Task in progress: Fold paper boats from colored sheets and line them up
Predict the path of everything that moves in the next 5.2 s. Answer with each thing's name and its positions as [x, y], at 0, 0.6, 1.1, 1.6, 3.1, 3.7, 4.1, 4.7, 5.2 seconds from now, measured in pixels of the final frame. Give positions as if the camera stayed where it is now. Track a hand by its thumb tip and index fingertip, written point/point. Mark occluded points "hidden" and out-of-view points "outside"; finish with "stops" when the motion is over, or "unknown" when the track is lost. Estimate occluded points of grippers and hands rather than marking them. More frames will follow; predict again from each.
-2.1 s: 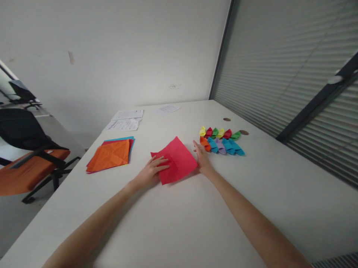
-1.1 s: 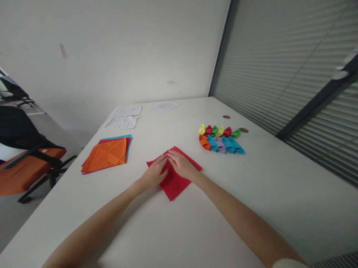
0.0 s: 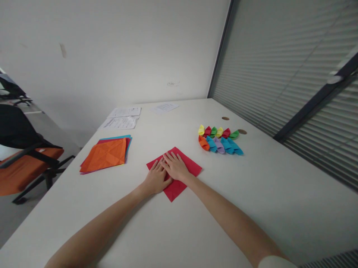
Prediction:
red paper sheet: [174, 173] [173, 173] [173, 171] [174, 160] [166, 145] [174, 169] [176, 167] stops
left hand: [172, 178]/[172, 164] [172, 178]/[170, 162] [177, 184]/[177, 170] [172, 179]/[175, 169] [144, 145]/[147, 148] [164, 165]/[166, 156] [171, 179]/[176, 168] [171, 179]/[175, 167] [172, 184]/[176, 170]
right hand: [161, 163]/[163, 155] [168, 169]/[170, 157] [182, 165]/[180, 159] [181, 168]/[183, 161] [192, 158]/[201, 142] [186, 161]/[191, 147] [175, 173]/[173, 160] [183, 166]/[186, 154] [182, 169]/[185, 157]

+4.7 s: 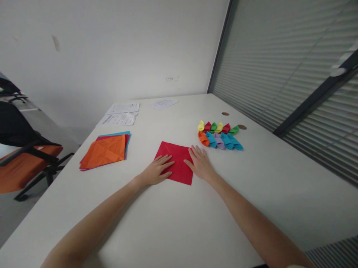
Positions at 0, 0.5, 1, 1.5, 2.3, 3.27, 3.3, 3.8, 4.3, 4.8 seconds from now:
red paper sheet: [175, 162] [177, 161] [177, 160] [175, 155] [174, 152] [177, 149] [178, 149] [174, 148] [167, 155] [165, 152]
left hand: [171, 174]/[175, 162] [172, 179]/[176, 165] [171, 174]/[175, 170] [171, 173]/[173, 164] [166, 165]/[172, 162] [157, 153]/[154, 152] [157, 153]/[154, 153] [153, 152]/[148, 153] unknown
right hand: [183, 161]/[186, 149] [182, 164]/[185, 152] [184, 161]/[187, 152] [181, 175]/[179, 159] [185, 166]/[180, 160] [194, 151]/[193, 152] [194, 151]/[193, 152] [194, 150]/[193, 152] [186, 156]/[186, 158] [189, 157]/[186, 159]

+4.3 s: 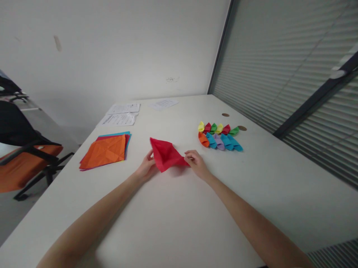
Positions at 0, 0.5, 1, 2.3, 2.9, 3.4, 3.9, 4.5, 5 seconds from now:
red paper sheet: [167, 156] [164, 153] [162, 149] [187, 170] stops
right hand: [185, 157]/[185, 159] [188, 158]/[186, 160] [183, 161]/[182, 161] [189, 154]/[189, 157] [192, 152]/[190, 154] stops

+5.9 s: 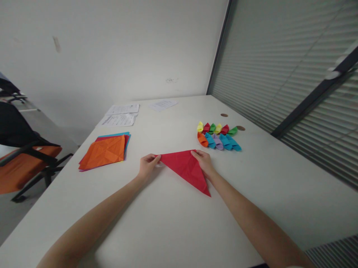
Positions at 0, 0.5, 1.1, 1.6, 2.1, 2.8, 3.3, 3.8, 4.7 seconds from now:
red paper sheet: [189, 167] [188, 168] [187, 168] [187, 169] [188, 168] [188, 169] [187, 169] [187, 169] [184, 150]
left hand: [161, 156]/[159, 160] [160, 155]/[160, 159] [163, 158]/[164, 164] [164, 157]/[162, 165] [162, 156]/[162, 163] [162, 156]/[162, 163] [164, 158]/[162, 165] [164, 158]/[163, 165] [158, 141]/[158, 145]
right hand: [191, 152]/[190, 153] [191, 152]/[190, 153] [190, 152]/[189, 155] [189, 153]/[189, 155] [190, 152]/[190, 154] [190, 153]/[189, 154] [190, 153]/[190, 154] [190, 153]/[189, 154] [191, 137]/[193, 140]

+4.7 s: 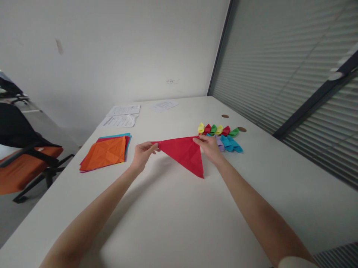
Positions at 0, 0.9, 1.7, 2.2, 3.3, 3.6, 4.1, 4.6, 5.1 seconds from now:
red paper sheet: [186, 152] [194, 141] [199, 140] [200, 140] [200, 138] [198, 140] [194, 144] [191, 144] [191, 143]
left hand: [159, 144]/[159, 147] [162, 133]/[160, 135] [165, 132]/[162, 136] [164, 133]/[162, 136] [166, 132]/[165, 135] [165, 134]/[164, 137] [164, 133]/[164, 141] [165, 133]/[166, 142] [164, 134]/[166, 144]
right hand: [193, 139]/[194, 142] [205, 125]/[204, 129] [209, 122]/[208, 125] [209, 123]/[208, 125] [208, 122]/[207, 125] [206, 124]/[206, 127] [202, 126]/[201, 128] stops

